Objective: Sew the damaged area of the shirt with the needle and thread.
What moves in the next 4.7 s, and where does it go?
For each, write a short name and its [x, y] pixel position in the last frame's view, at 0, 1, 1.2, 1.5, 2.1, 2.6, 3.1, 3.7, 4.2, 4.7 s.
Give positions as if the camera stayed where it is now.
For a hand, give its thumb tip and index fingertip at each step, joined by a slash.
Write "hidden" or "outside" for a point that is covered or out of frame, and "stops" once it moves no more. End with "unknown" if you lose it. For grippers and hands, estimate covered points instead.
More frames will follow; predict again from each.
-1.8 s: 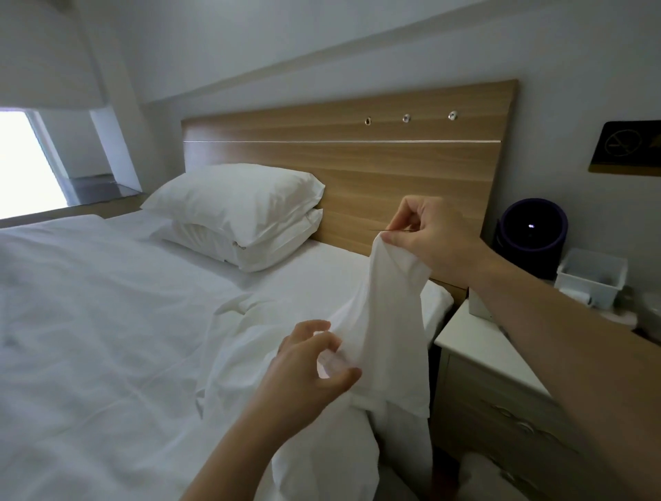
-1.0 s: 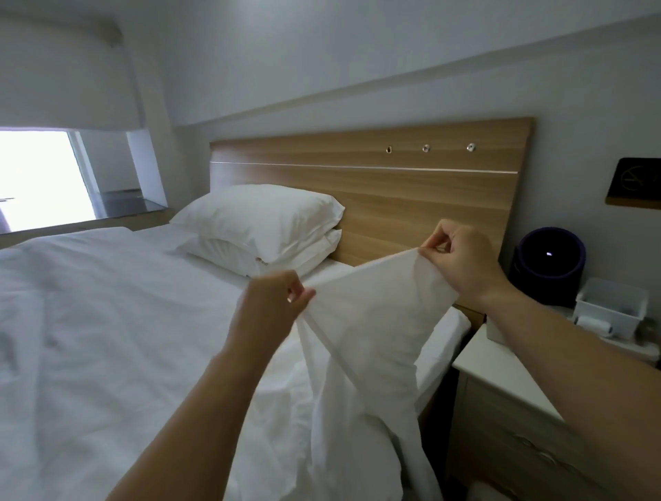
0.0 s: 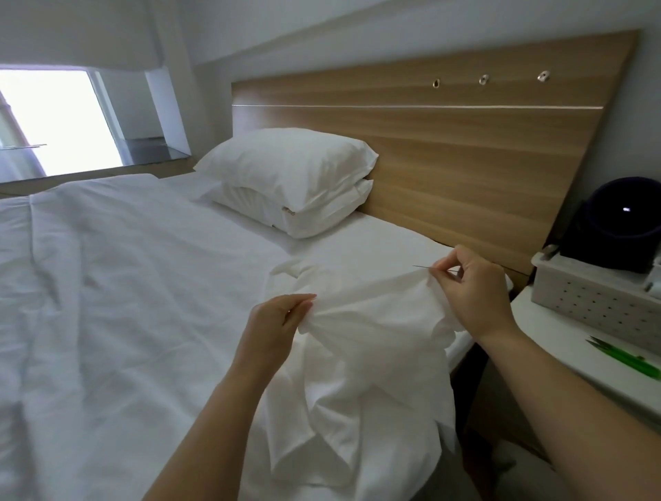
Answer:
white shirt: [362, 367] [365, 364] [364, 365] [366, 362] [361, 365] [350, 373] [331, 375] [365, 380] [361, 375] [364, 371]
sewing needle with white thread: [426, 268] [430, 260] [427, 260] [430, 257] [423, 262] [394, 281] [359, 309] [375, 295] [393, 283] [397, 277]
left hand: [306, 300]/[317, 294] [311, 312]/[301, 308] [322, 324]/[313, 313] [340, 324]/[337, 309] [310, 309]/[312, 302] [263, 316]/[274, 303] [248, 359]/[260, 327] [362, 308]/[363, 319] [364, 309]/[372, 318] [365, 312]/[374, 318]
right hand: [432, 267]/[438, 273] [440, 260]/[444, 267] [437, 260]/[440, 266] [440, 256]/[443, 263] [426, 261]/[436, 269] [395, 287]/[405, 291] [363, 315]/[375, 316] [378, 298]/[389, 297] [384, 290]/[397, 288] [388, 292]/[400, 293]

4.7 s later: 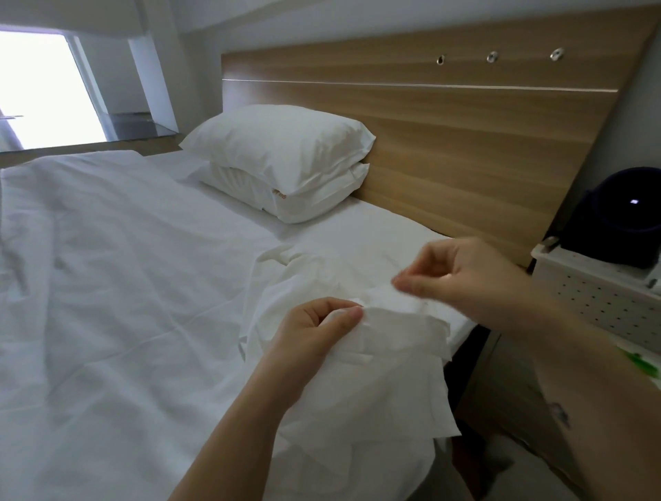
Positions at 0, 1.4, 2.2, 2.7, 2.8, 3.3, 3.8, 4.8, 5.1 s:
white shirt: [356, 372] [355, 393] [351, 412] [351, 412] [351, 412] [350, 409] [350, 398] [362, 387] [366, 379]
sewing needle with white thread: [398, 269] [398, 360] [386, 355] [379, 356] [379, 355] [382, 361] [373, 350] [363, 313] [432, 214]
left hand: [360, 307]/[370, 313] [367, 331]/[365, 332] [359, 362]/[358, 359] [358, 363]/[358, 361] [358, 362]/[358, 359] [375, 369]/[379, 364] [365, 348]/[368, 356] [367, 308]/[382, 322] [360, 294]/[368, 306]
right hand: [386, 285]/[400, 286] [398, 368]/[405, 365] [384, 339]/[382, 350] [376, 339]/[371, 347] [377, 338]/[371, 347] [376, 342]/[378, 354] [375, 341]/[370, 347] [361, 311]/[362, 312] [447, 188]/[441, 196]

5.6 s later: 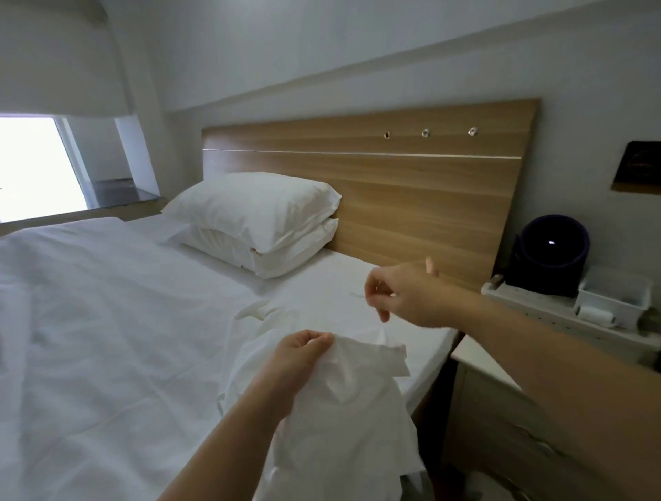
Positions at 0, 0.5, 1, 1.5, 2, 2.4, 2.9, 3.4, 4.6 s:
white shirt: [336, 408] [337, 399] [335, 399] [336, 410] [331, 420] [331, 416] [330, 416] [329, 417] [323, 416]
sewing needle with white thread: [362, 296] [368, 238] [377, 163] [393, 260] [356, 326] [376, 288] [339, 344] [337, 344] [324, 348]
left hand: [331, 334]/[338, 345] [326, 331]/[331, 341] [324, 330]/[330, 341] [319, 328]/[325, 339] [330, 331]/[330, 349] [326, 331]/[331, 346] [326, 331]/[335, 345] [326, 331]/[335, 343] [317, 339]/[324, 345]
right hand: [366, 292]/[366, 300] [366, 277]/[370, 286] [380, 172]/[381, 172] [374, 245]/[382, 256] [360, 331]/[362, 330] [367, 283]/[367, 289] [342, 348]/[343, 355] [341, 347]/[340, 356] [321, 345]/[320, 338]

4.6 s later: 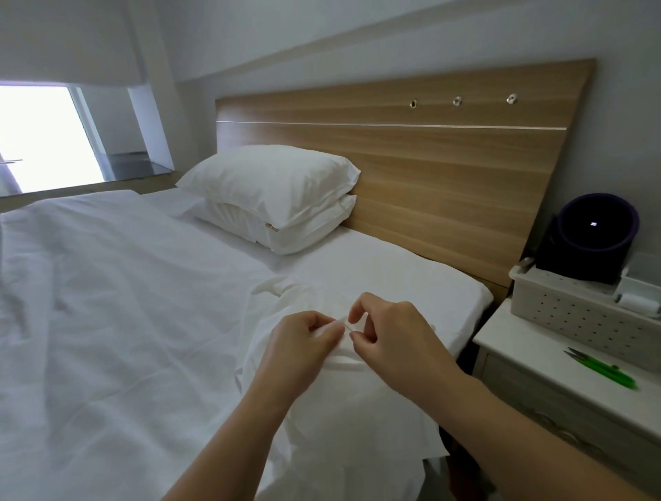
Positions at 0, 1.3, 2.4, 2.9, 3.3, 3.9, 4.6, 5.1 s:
white shirt: [346, 398] [360, 390] [368, 384] [361, 384] [357, 386] [360, 390] stops
sewing needle with white thread: [348, 327] [377, 281] [395, 174] [450, 150] [465, 187] [359, 294] [385, 277] [378, 324]
left hand: [340, 319]/[347, 325] [368, 313]/[376, 316] [367, 323]/[370, 328] [361, 327]/[365, 334] [348, 343]/[355, 348] [357, 327]/[360, 337] [366, 327]/[371, 337] [362, 329]/[369, 334]
right hand: [345, 324]/[344, 318] [371, 280]/[372, 286] [393, 179]/[388, 188] [448, 151]/[443, 160] [478, 193]/[469, 199] [366, 301]/[369, 300] [388, 288]/[384, 286] [388, 318]/[381, 324]

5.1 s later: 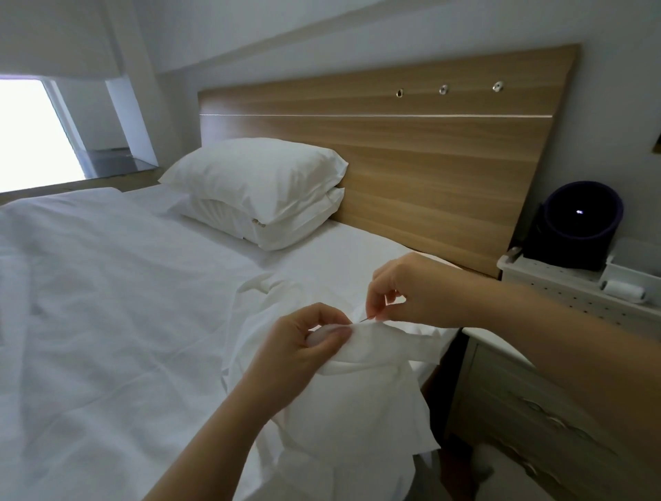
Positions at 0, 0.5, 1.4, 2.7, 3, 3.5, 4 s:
sewing needle with white thread: [364, 320] [362, 312] [355, 325] [341, 326] [340, 323] [408, 227] [429, 266]
left hand: [347, 326]/[353, 331] [343, 333]/[345, 333] [349, 335]/[343, 332] [351, 322]/[354, 334] [345, 319]/[350, 330] [327, 309]/[330, 317] [318, 316]/[324, 320]
right hand: [374, 314]/[366, 320] [368, 293]/[365, 301] [360, 302]/[361, 317] [339, 330]/[337, 326] [336, 322]/[332, 319] [410, 214]/[404, 219] [445, 254]/[441, 270]

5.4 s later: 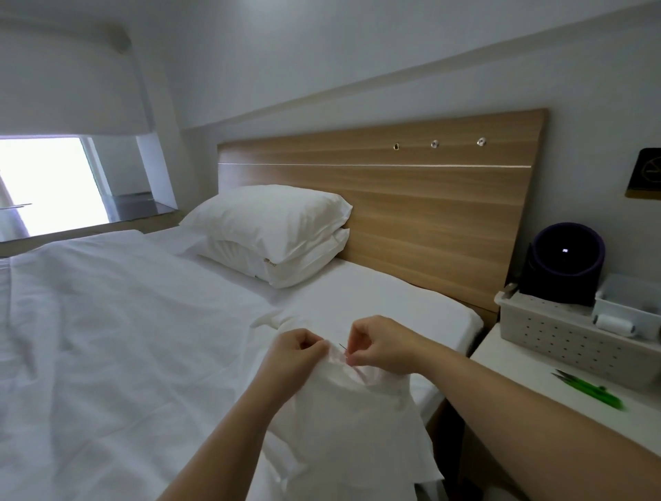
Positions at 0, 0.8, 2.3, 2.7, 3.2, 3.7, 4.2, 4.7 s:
sewing needle with white thread: [345, 350] [390, 309] [343, 356] [344, 356] [337, 355] [332, 348] [346, 318] [355, 297]
left hand: [324, 343]/[328, 349] [327, 344]/[328, 353] [332, 348]/[344, 354] [333, 348]/[345, 352] [332, 346]/[336, 350] [330, 346]/[343, 345] [338, 348]/[350, 349] [348, 351]/[357, 356]
right hand: [344, 359]/[348, 353] [381, 317]/[392, 318] [344, 357]/[352, 370] [346, 357]/[353, 370] [334, 353]/[340, 344] [334, 362]/[333, 359] [338, 322]/[337, 335] [356, 299]/[369, 307]

